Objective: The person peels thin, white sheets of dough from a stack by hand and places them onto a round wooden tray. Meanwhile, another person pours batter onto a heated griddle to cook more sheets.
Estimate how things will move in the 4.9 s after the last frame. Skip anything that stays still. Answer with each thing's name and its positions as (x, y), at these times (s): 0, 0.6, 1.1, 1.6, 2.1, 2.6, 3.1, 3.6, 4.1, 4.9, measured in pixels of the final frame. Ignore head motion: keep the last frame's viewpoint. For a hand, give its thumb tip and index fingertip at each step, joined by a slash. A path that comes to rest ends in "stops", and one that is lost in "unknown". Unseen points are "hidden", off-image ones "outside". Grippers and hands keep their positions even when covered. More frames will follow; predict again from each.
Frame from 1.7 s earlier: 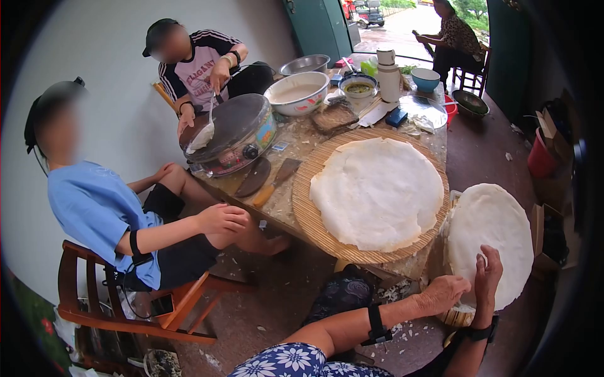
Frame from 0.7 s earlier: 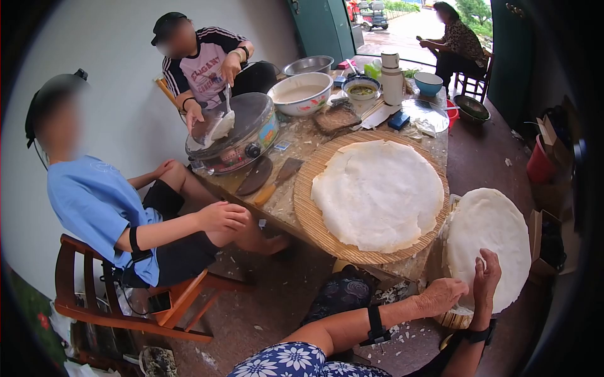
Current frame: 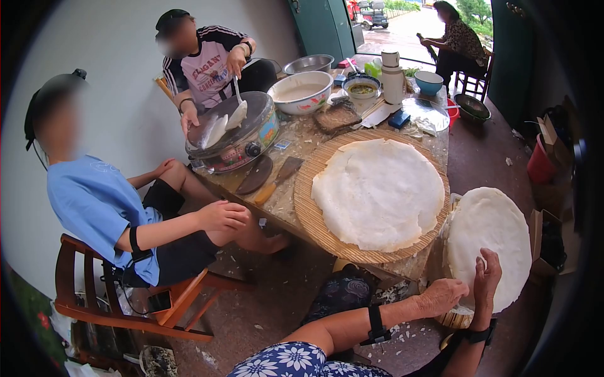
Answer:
left hand: (458, 294)/(461, 293) (458, 297)/(460, 295) (458, 299)/(460, 297) (457, 301)/(460, 298) (458, 300)/(459, 298) (459, 302)/(460, 299) (469, 305)/(470, 303) (464, 302)/(465, 301) stops

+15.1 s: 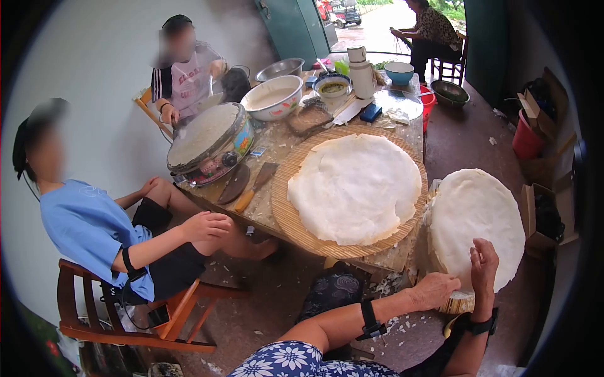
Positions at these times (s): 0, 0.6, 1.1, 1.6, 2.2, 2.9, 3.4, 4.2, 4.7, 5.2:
left hand: (450, 291)/(451, 288) (450, 292)/(451, 289) (455, 294)/(456, 291) (451, 293)/(452, 290) (450, 291)/(451, 289) (439, 254)/(446, 234) (447, 278)/(462, 267) (444, 271)/(458, 253) (438, 233)/(423, 217) (437, 233)/(423, 214)
right hand: (476, 251)/(476, 242) (476, 251)/(477, 241) (477, 251)/(477, 242) (473, 249)/(475, 240) (475, 246)/(476, 237) (523, 256)/(528, 250) (498, 263)/(506, 253) (522, 259)/(516, 258) (519, 254)/(517, 251) (517, 253)/(517, 249)

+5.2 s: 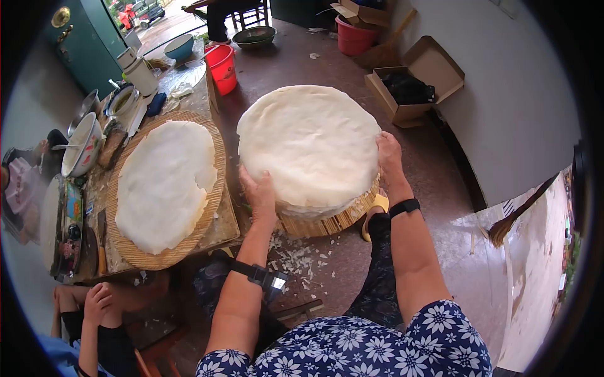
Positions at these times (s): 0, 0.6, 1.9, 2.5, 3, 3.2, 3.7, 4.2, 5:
left hand: (264, 173)/(241, 165) (270, 175)/(244, 162) (277, 202)/(282, 191) (284, 208)/(287, 200) (291, 204)/(297, 196) (286, 204)/(295, 195) (294, 205)/(300, 201) (290, 204)/(297, 200) (133, 225)/(116, 215)
right hand: (377, 136)/(375, 133) (367, 142)/(370, 131) (328, 141)/(325, 127) (308, 150)/(304, 138) (312, 153)/(307, 143) (313, 153)/(308, 143) (313, 153)/(310, 142) (316, 153)/(312, 143) (215, 150)/(214, 148)

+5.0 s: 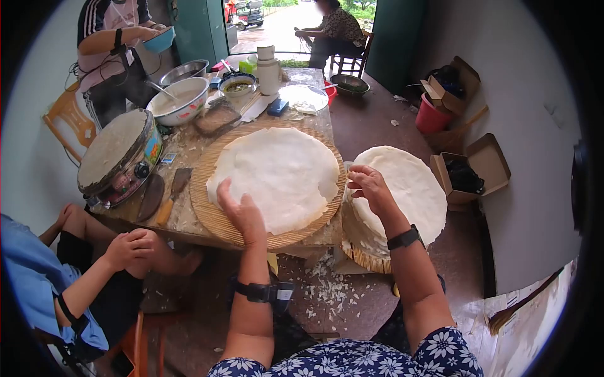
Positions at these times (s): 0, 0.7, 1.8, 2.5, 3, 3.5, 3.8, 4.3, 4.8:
thin round white dough sheet: (277, 179) (272, 180) (346, 152) (404, 196) stops
left hand: (246, 197)/(231, 180) (213, 205)/(200, 196) (369, 261)/(376, 245) (369, 212)/(368, 214) (366, 213)/(364, 215) (370, 214)/(367, 215) (369, 215)/(367, 215) (368, 217)/(355, 209) (371, 219)/(365, 199)
right hand: (354, 172)/(349, 170) (337, 158)/(339, 163) (397, 121)/(395, 123) (446, 209)/(444, 209) (443, 214)/(443, 215) (445, 211)/(445, 211) (443, 211)/(444, 209) (448, 206)/(452, 202) (442, 207)/(446, 200)

